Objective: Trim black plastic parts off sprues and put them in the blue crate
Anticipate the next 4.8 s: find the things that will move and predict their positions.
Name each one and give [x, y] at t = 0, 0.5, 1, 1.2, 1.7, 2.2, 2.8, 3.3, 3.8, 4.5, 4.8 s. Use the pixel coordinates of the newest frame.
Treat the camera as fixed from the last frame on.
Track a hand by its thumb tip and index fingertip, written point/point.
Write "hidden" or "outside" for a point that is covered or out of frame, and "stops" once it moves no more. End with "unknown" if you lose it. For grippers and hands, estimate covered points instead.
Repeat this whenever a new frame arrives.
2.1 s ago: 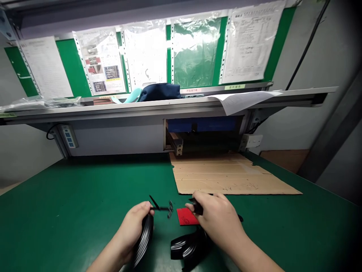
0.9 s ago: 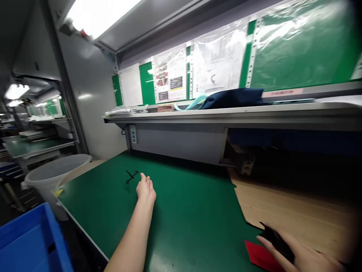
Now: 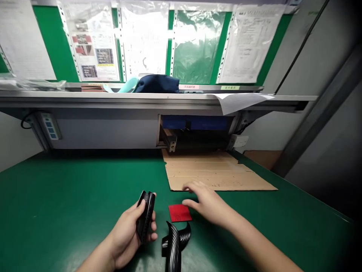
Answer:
blue utility knife: hidden [184, 203] [191, 204] [193, 206] [197, 209] [180, 227] [179, 216] [189, 208] [189, 207] [192, 203] [197, 201]
pair of curved black plastic parts: [145, 216] [152, 226] [155, 246] [155, 249] [160, 245] [163, 241] [160, 242] [161, 235] stops
left hand: [146, 199]/[153, 196] [152, 210]/[159, 202] [166, 226]/[172, 244] [166, 228]/[173, 245] [165, 231]/[167, 251] [168, 232]/[170, 246] [166, 224]/[166, 247] [166, 226]/[167, 243] [165, 227]/[167, 242] [160, 218]/[161, 233] [159, 215]/[159, 214]
right hand: [183, 203]/[181, 193] [180, 201]/[175, 200] [167, 239]/[169, 216] [166, 238]/[175, 222] [164, 232]/[177, 231] [177, 239]/[185, 242] [179, 236]/[173, 220] [177, 239]/[173, 220] [175, 242]/[172, 219] [171, 244]/[171, 216] [169, 238]/[173, 214]

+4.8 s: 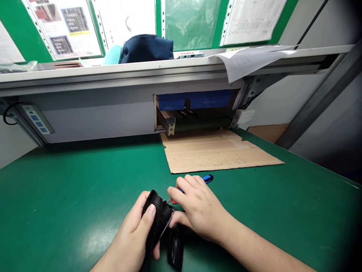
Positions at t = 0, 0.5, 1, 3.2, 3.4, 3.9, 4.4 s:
blue utility knife: [199, 184] [201, 187] [179, 199] hidden hidden hidden hidden
curved black plastic part: [176, 245] [176, 245] [176, 245] hidden hidden hidden [192, 245]
right hand: [168, 224]/[173, 198] [162, 211]/[178, 208] [172, 223]/[170, 206] unknown

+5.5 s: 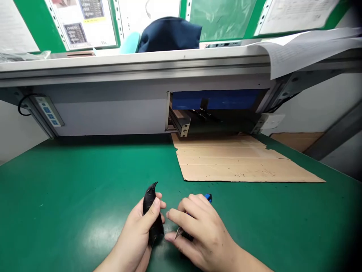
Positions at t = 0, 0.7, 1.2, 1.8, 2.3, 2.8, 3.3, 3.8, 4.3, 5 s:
blue utility knife: [199, 207] [199, 208] [216, 208] [214, 208] [205, 228] [208, 213] [209, 207] [222, 207] [197, 221] [212, 222]
curved black plastic part: [153, 214] [153, 203] [157, 216] [162, 221] [154, 207] [164, 218] [148, 209] [148, 199] stops
curved black plastic part: [186, 242] [186, 242] [186, 242] [186, 241] [186, 241] [178, 240] [156, 202] [156, 212] stops
left hand: [156, 195]/[160, 194] [167, 216]/[154, 191] [173, 230]/[157, 199] [177, 238]/[161, 207] [163, 217]/[152, 194] [182, 223]/[178, 227] [167, 213]/[162, 195] [171, 231]/[160, 200] [170, 233]/[161, 202] [173, 233]/[162, 203]
right hand: [170, 228]/[170, 222] [176, 220]/[176, 204] [182, 230]/[183, 218] [187, 242]/[189, 228] [192, 265]/[198, 238] [196, 230]/[193, 235] [190, 239]/[183, 202] [193, 248]/[190, 221] [199, 251]/[192, 228] [207, 260]/[197, 227]

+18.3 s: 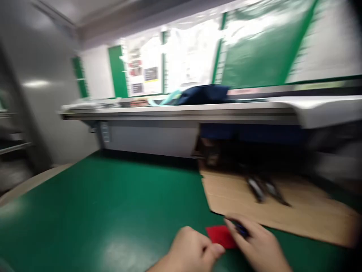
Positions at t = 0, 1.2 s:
sprue with black parts attached: [265, 189] [188, 204]
left hand: [221, 251]/[207, 264] [172, 193]/[183, 194]
right hand: [226, 223]/[225, 219] [206, 243]/[209, 242]

